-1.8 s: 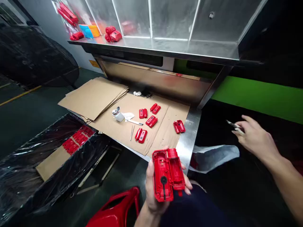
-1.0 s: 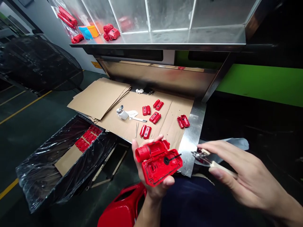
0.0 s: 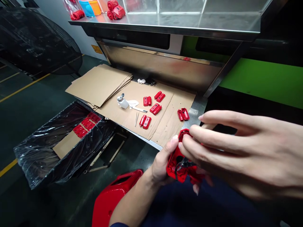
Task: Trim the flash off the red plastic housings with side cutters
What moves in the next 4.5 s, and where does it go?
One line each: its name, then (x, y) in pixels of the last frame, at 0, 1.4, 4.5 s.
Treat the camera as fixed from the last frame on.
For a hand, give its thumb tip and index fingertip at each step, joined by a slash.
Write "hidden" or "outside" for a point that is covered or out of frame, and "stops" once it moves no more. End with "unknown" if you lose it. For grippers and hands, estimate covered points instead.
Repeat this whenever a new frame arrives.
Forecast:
side cutters with cream handles: (188, 164) (193, 159) (235, 157)
red plastic housing: (181, 161) (192, 166) (128, 114)
red plastic housing: (183, 115) (183, 115) (184, 107)
left hand: (176, 135)/(198, 139) (191, 129)/(208, 155) (184, 119)/(181, 108)
right hand: (208, 173)/(184, 165) (210, 160)/(193, 159) (230, 158)/(231, 159)

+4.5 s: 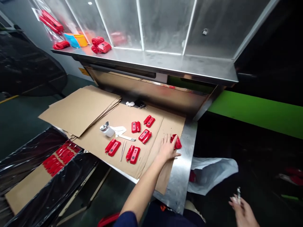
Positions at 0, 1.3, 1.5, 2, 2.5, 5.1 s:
side cutters with cream handles: (239, 197) outside outside outside outside hidden
red plastic housing: (176, 142) outside outside outside outside hidden
left hand: (178, 150)/(174, 137) outside/(264, 196) outside/(265, 195) outside/(247, 187) outside/(251, 189) unknown
right hand: (234, 200)/(235, 199) (290, 217)/(284, 194) outside/(298, 193) outside outside/(300, 223) unknown

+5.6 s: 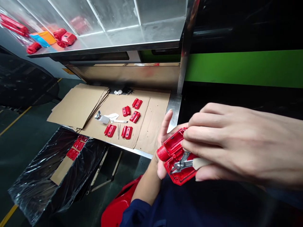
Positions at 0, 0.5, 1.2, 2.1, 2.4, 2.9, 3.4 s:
side cutters with cream handles: (188, 163) (204, 155) (232, 101) (166, 129) (165, 129) (164, 128) (168, 126)
red plastic housing: hidden hidden (166, 144) (157, 140) (158, 139) (160, 137) hidden
right hand: (194, 176)/(196, 161) (197, 174)/(197, 144) (207, 98)/(220, 97) (166, 130)/(168, 130) (164, 130)/(169, 132) (163, 129)/(171, 134) (164, 126)/(167, 124)

